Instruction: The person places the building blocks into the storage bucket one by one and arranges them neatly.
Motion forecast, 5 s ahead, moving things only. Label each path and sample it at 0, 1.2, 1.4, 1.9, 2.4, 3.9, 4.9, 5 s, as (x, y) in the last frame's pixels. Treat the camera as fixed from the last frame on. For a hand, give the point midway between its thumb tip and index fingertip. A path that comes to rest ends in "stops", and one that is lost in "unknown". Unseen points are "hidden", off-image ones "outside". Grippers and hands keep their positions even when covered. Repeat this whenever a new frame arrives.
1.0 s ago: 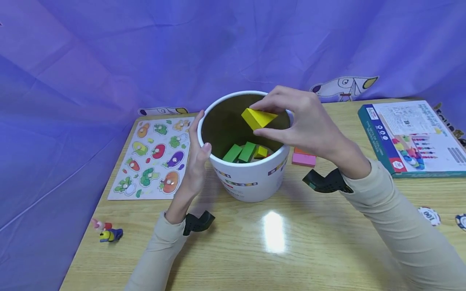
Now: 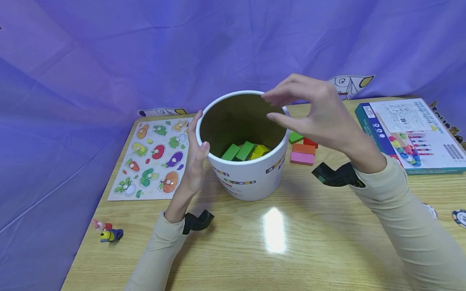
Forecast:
periwinkle blue square block: hidden (325, 140) (326, 140) (323, 108) (262, 120) hidden hidden hidden
sky blue square block: (314, 127) (314, 127) (314, 127) (314, 127) hidden (314, 126) (304, 87) (294, 89)
right hand: (266, 111) (319, 140) (321, 140) (317, 109) (258, 123) (311, 127) (303, 93) (294, 94)

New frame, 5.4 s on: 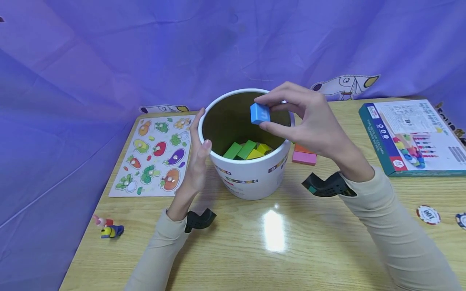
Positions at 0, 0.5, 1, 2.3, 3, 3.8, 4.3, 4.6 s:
pink rectangular block: (304, 158) (304, 158) (304, 158) (303, 167) (317, 139) (263, 115) (258, 115) hidden
right hand: (260, 117) (262, 115) (304, 107) (299, 167) (311, 140) (260, 117) (255, 114) (268, 105)

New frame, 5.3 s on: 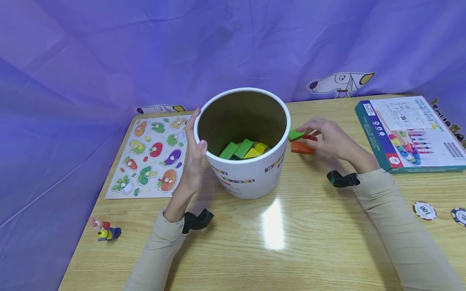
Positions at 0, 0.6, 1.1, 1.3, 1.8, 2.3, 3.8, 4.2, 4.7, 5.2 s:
orange rectangular block: (302, 148) (303, 154) (306, 158) (309, 146) (304, 89) (255, 104) hidden hidden hidden hidden
red square block: (310, 139) (310, 139) (310, 139) (310, 139) (310, 139) (310, 139) (310, 141) (311, 146) (311, 120) (269, 106)
right hand: (299, 136) (299, 154) (303, 159) (307, 147) (304, 94) (256, 108) (307, 139) (308, 148) (310, 124) (270, 112)

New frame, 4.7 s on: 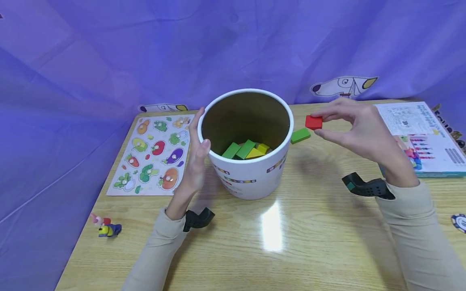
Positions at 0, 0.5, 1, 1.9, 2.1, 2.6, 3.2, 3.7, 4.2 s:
red square block: (314, 122) (273, 107) (261, 110) (254, 157) stops
green rectangular block: (301, 135) (301, 135) (301, 135) (301, 135) (301, 135) (300, 138) (304, 140) (309, 94) (265, 103)
right hand: (313, 127) (275, 114) (262, 114) (298, 103) (292, 120) (293, 139) (297, 139) (308, 97) (266, 107)

